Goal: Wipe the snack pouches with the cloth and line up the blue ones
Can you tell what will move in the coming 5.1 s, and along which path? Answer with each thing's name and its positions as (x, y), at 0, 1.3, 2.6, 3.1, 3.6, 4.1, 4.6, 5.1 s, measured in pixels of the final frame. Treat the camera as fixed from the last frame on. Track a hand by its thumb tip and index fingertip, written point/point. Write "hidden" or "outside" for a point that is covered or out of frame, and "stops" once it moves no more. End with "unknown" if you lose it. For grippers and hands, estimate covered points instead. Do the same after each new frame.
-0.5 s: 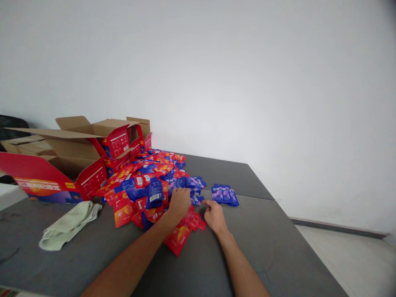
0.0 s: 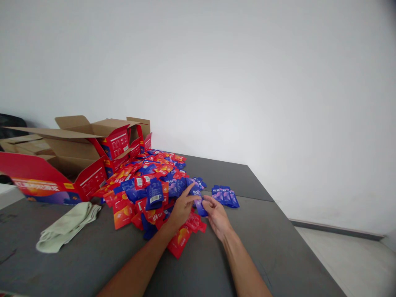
blue snack pouch: (200, 204) (197, 192) (214, 194) (217, 195) (218, 193) (219, 193) (214, 193) (214, 193)
left hand: (193, 199)/(201, 199) (199, 203)/(195, 200) (210, 197)/(213, 194) (217, 205)/(218, 197) (220, 203)/(220, 196) (221, 200)/(219, 193) (195, 189)/(197, 186) (192, 191)/(194, 193)
right hand: (203, 201)/(204, 195) (197, 206)/(201, 210) (225, 206)/(222, 197) (225, 205)/(222, 197) (230, 207)/(226, 196) (231, 210)/(226, 193) (218, 207)/(210, 195) (203, 201)/(201, 197)

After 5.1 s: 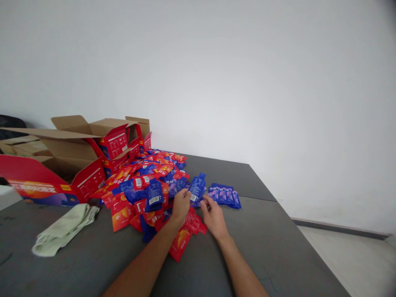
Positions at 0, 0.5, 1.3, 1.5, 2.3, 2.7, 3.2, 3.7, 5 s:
blue snack pouch: (197, 190) (195, 204) (198, 191) (205, 188) (212, 193) stops
blue snack pouch: hidden hidden hidden hidden hidden (191, 186) (191, 185) (193, 181) (199, 194)
left hand: (192, 192)/(194, 194) (196, 191)/(196, 191) (200, 197)/(200, 195) (203, 190)/(200, 183) (215, 201)/(215, 193) (216, 203)/(217, 195) (197, 191)/(197, 188) (186, 184)/(189, 188) (197, 192)/(196, 196)
right hand: (203, 202)/(201, 198) (199, 210)/(206, 214) (201, 208)/(199, 202) (220, 203)/(218, 195) (226, 205)/(220, 198) (226, 205)/(221, 198) (228, 205)/(223, 194) (215, 201)/(211, 196) (203, 209)/(202, 198)

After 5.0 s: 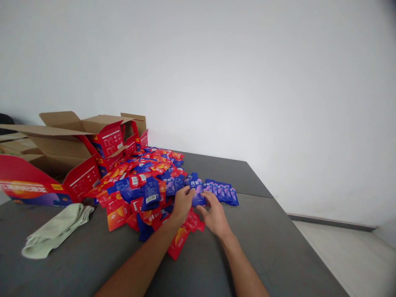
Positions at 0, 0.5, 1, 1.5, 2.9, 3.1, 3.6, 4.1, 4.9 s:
blue snack pouch: (197, 191) (223, 187) (227, 190) (226, 190) (226, 192) (226, 192) (226, 192) (226, 192) hidden
blue snack pouch: hidden (191, 180) (191, 180) (193, 181) (203, 189) (199, 195) (202, 202) (196, 191) (221, 186)
left hand: (195, 190)/(193, 194) (222, 195)/(226, 188) (226, 200)/(228, 194) (204, 188)/(204, 185) (201, 202)/(198, 198) (197, 194)/(196, 195) (199, 196)/(198, 197) (198, 198)/(201, 195) (219, 197)/(222, 187)
right hand: (201, 206)/(200, 195) (229, 197)/(227, 191) (232, 203)/(230, 196) (221, 198)/(218, 192) (203, 200)/(205, 206) (200, 205)/(203, 210) (208, 195)/(213, 207) (204, 200)/(201, 192) (226, 197)/(224, 191)

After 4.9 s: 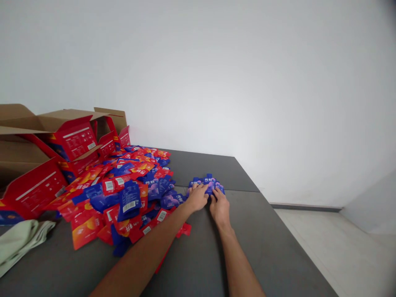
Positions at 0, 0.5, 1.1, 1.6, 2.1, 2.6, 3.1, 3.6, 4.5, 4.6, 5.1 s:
blue snack pouch: (171, 200) (171, 200) (171, 200) (173, 202) (175, 208) (173, 198) (183, 191) (181, 189) (185, 182) (186, 185) (185, 188)
left hand: (207, 196)/(209, 185) (206, 200)/(206, 186) (198, 198)/(198, 187) (173, 206)/(177, 198) (175, 215)/(181, 207) (171, 191)/(172, 197) (181, 208)/(181, 203) (180, 201)/(178, 196) (181, 186)/(183, 188) (181, 189)/(183, 189) (186, 198)/(190, 190)
right hand: (214, 196)/(211, 189) (214, 198)/(211, 192) (212, 198)/(209, 192) (196, 204)/(191, 199) (193, 206)/(185, 202) (180, 206)/(181, 207) (182, 205)/(184, 211) (184, 205)/(186, 214) (207, 197)/(203, 190) (208, 198)/(206, 190) (205, 201)/(204, 191)

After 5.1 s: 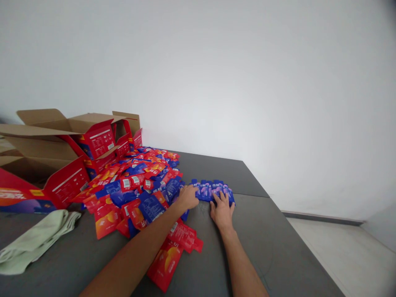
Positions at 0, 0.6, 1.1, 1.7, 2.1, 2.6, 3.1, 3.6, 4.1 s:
blue snack pouch: (184, 213) (184, 213) (183, 203) (183, 199) (189, 191) (187, 201) (198, 192) (209, 189) (210, 190)
left hand: (195, 199)/(199, 191) (193, 197)/(195, 191) (186, 213)/(186, 205) (186, 197)/(185, 193) (191, 204)/(191, 200) (190, 198)/(185, 204) (194, 204)/(192, 192) (207, 194)/(209, 188) (208, 198)/(212, 191)
right hand: (214, 203)/(213, 193) (214, 202)/(213, 193) (201, 213)/(191, 201) (195, 207)/(191, 203) (194, 207)/(195, 211) (195, 206)/(198, 214) (204, 200)/(203, 207) (221, 202)/(220, 192) (221, 201)/(219, 192)

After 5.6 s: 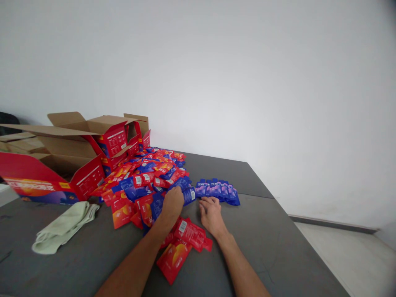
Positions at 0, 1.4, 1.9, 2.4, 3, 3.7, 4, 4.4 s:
blue snack pouch: (186, 196) (198, 200) (193, 206) (203, 196) (211, 187) stops
left hand: (179, 192)/(181, 194) (197, 199)/(194, 202) (193, 192)/(193, 196) unknown
right hand: (203, 205)/(198, 203) (204, 199)/(203, 203) (195, 207)/(195, 211) (224, 196)/(223, 190) (224, 200)/(223, 192) (219, 198)/(218, 191) (203, 203)/(199, 197) (187, 213)/(182, 210)

